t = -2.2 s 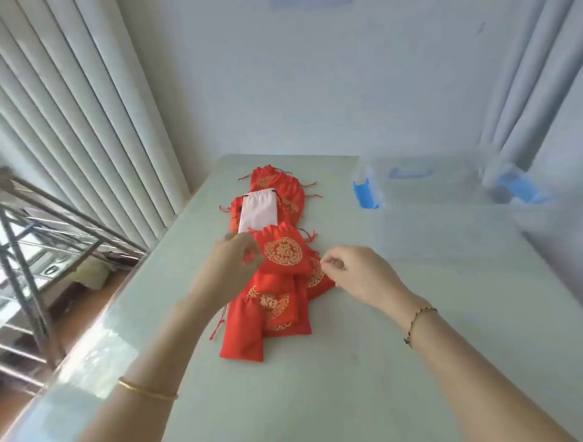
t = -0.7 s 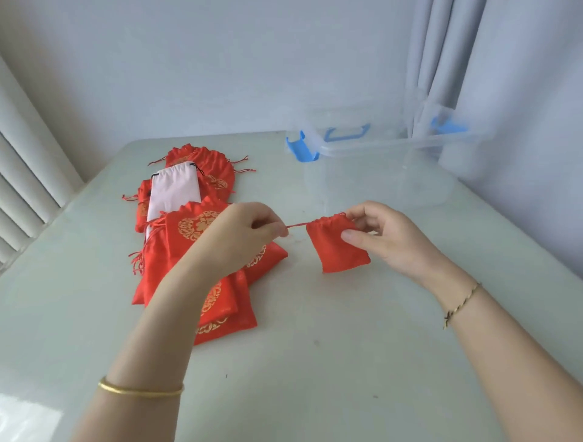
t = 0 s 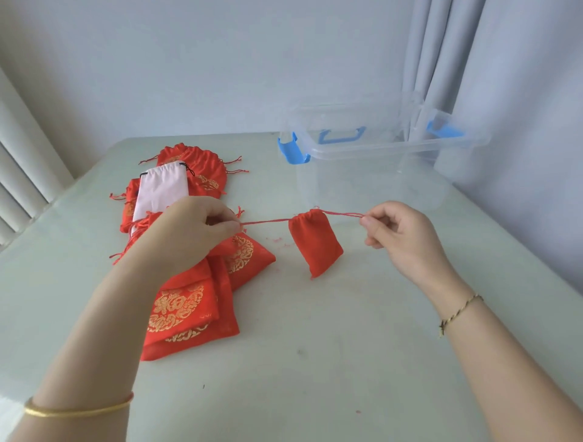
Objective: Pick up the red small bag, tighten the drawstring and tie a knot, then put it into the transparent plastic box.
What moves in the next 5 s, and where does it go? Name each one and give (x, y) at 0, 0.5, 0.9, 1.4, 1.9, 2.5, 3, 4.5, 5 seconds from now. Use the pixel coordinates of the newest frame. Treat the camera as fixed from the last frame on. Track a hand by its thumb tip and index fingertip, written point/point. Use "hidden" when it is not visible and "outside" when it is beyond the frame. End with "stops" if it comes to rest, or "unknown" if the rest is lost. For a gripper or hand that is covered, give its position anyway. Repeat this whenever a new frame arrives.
small plain red drawstring bag: (315, 242) (300, 243) (294, 235) (288, 260) (288, 266) (266, 260) (269, 264) (288, 246) (293, 261)
left hand: (239, 220)/(242, 224) (225, 174)/(228, 191) (208, 190)/(211, 195) (249, 158)/(259, 166) (287, 190)/(301, 200) (277, 196)/(290, 189) (274, 196)/(296, 171) (244, 177)/(248, 203) (291, 214)/(287, 229)
right hand: (364, 218)/(364, 225) (367, 186)/(364, 196) (366, 197)/(361, 203) (349, 135)/(340, 165) (308, 136)/(286, 176) (293, 218)/(300, 244) (279, 206)/(270, 217) (319, 191)/(322, 195) (304, 166)/(289, 195)

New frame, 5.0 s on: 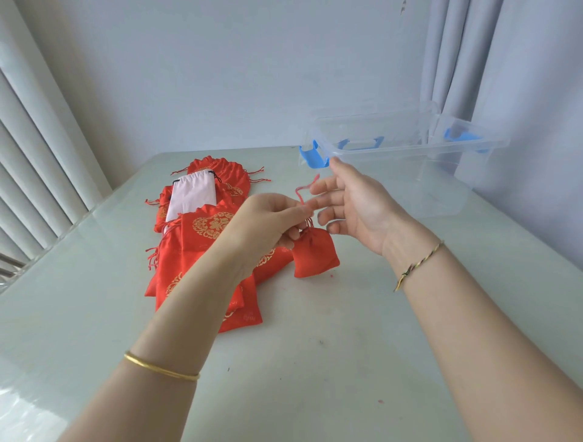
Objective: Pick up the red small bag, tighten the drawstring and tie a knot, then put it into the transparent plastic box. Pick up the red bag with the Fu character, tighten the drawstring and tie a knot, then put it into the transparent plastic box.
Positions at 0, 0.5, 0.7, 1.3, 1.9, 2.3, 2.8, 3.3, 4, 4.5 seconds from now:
small plain red drawstring bag: (314, 252) (312, 253) (309, 252) (304, 248) (307, 242) (298, 241) (356, 141) (340, 167) (335, 176) (335, 176)
left hand: (312, 209)/(308, 223) (292, 203)/(292, 205) (289, 204)/(290, 207) (301, 205)/(302, 198) (289, 204)/(289, 209) (282, 206)/(284, 212) (312, 123)/(313, 128) (334, 133)/(316, 125) (303, 130)/(299, 124) (208, 205)/(199, 210)
right hand: (324, 165)/(310, 191) (292, 223)/(303, 211) (291, 220)/(293, 213) (302, 210)/(302, 214) (304, 212)/(307, 212) (321, 200)/(314, 205) (360, 113)/(360, 109) (347, 150)/(343, 150) (336, 135)/(341, 146) (256, 204)/(247, 199)

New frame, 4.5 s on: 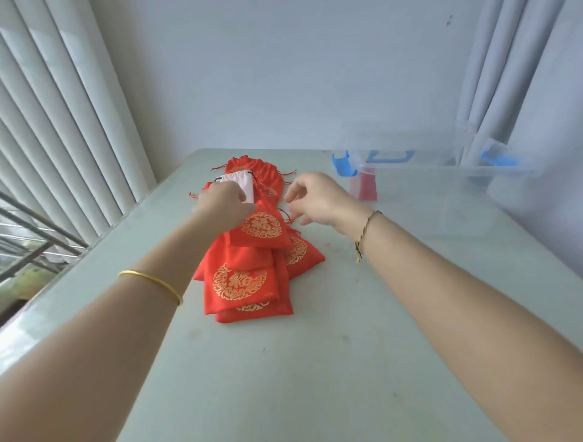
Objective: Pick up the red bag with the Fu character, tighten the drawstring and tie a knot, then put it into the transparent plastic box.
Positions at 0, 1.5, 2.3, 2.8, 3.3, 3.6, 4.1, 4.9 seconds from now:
red bag with gold Fu character: (261, 227) (346, 239) (351, 229) (350, 252) (347, 257) (344, 251) (357, 249) (353, 258)
left hand: (251, 204)/(241, 208) (300, 197)/(304, 200) (273, 194)/(264, 189) (347, 169)/(364, 176) (373, 193)/(367, 205) (358, 179)/(358, 186) (362, 194)/(375, 183) (342, 176)/(351, 171)
right hand: (295, 208)/(288, 203) (397, 198)/(393, 213) (422, 194)/(431, 194) (386, 151)/(381, 175) (382, 155)/(367, 184) (368, 174)/(365, 194) (372, 178)/(356, 191) (376, 174)/(363, 189)

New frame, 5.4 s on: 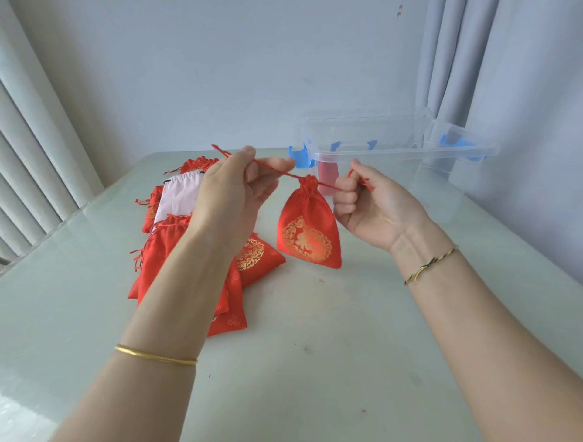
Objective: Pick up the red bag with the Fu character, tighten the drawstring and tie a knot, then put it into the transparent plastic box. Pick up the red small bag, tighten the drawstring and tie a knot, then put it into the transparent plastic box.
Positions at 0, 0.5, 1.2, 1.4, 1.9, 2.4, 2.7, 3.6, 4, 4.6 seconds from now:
red bag with gold Fu character: (308, 228) (327, 237) (330, 234) (328, 235) (321, 238) (323, 232) (326, 240) (344, 160) (347, 175) (351, 205)
small plain red drawstring bag: (208, 265) (208, 265) (208, 265) (208, 265) (208, 265) (208, 265) (208, 265) (208, 265) (194, 263) (211, 253)
left hand: (253, 150)/(244, 176) (334, 197)/(326, 209) (298, 180)/(297, 186) (295, 181)/(296, 187) (310, 180)/(313, 173) (287, 172)/(289, 175) (283, 179)/(286, 184) (238, 229)/(216, 225) (216, 228)/(193, 210) (224, 203)/(222, 180)
right hand: (346, 161)/(359, 178) (328, 145)/(327, 169) (296, 198)/(301, 191) (298, 195)/(298, 196) (315, 184)/(317, 191) (324, 183)/(327, 184) (328, 176)/(321, 181) (348, 129)/(354, 126) unknown

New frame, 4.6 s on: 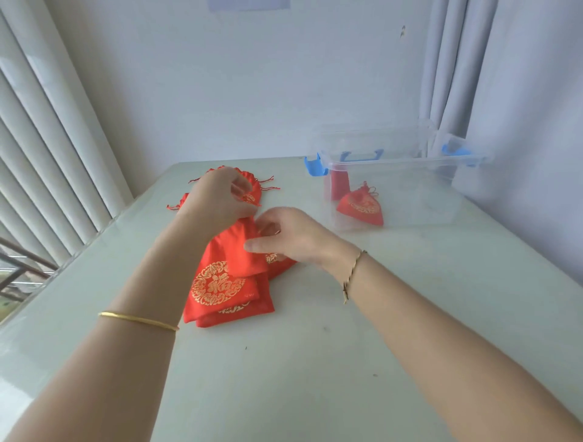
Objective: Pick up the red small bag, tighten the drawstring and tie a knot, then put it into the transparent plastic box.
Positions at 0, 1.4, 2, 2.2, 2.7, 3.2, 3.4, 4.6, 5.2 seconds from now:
small plain red drawstring bag: (244, 248) (321, 247) (326, 244) (324, 242) (323, 237) (324, 246) (328, 246) (322, 253) (327, 254)
left hand: (254, 206)/(251, 187) (308, 228)/(313, 229) (279, 213)/(282, 216) (270, 206)/(271, 208) (250, 197)/(254, 213) (291, 164)/(302, 187) (324, 197)/(332, 198) (310, 188)/(320, 188) (313, 206)/(328, 194)
right hand: (245, 246)/(250, 239) (347, 261)/(339, 260) (390, 226)/(378, 216) (385, 222)/(386, 226) (391, 216)/(394, 222) (373, 179)/(369, 193) (340, 165)/(339, 184) (319, 201)/(320, 210) (332, 195)/(315, 197)

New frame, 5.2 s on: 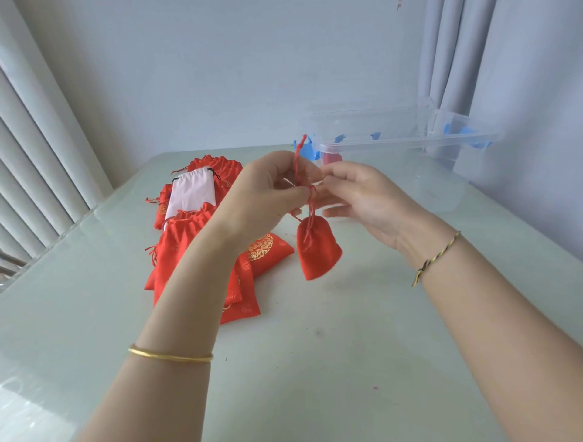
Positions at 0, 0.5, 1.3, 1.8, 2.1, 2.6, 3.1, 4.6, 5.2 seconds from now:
small plain red drawstring bag: (318, 247) (317, 254) (318, 235) (333, 258) (328, 252) (303, 249) (311, 238) (325, 207) (336, 168)
left hand: (302, 192)/(318, 178) (297, 185)/(319, 166) (264, 182)/(282, 184) (325, 207)/(324, 217) (318, 200)/(320, 213) (301, 197)/(299, 199) (297, 205)/(289, 187) (297, 180)/(299, 187) (231, 205)/(227, 206)
right hand: (324, 179)/(304, 182) (304, 198)/(297, 205) (350, 186)/(357, 194) (330, 161)/(331, 175) (328, 187)/(320, 196) (301, 215)/(307, 205) (307, 204)/(305, 208) (324, 191)/(328, 196) (354, 130)/(341, 116)

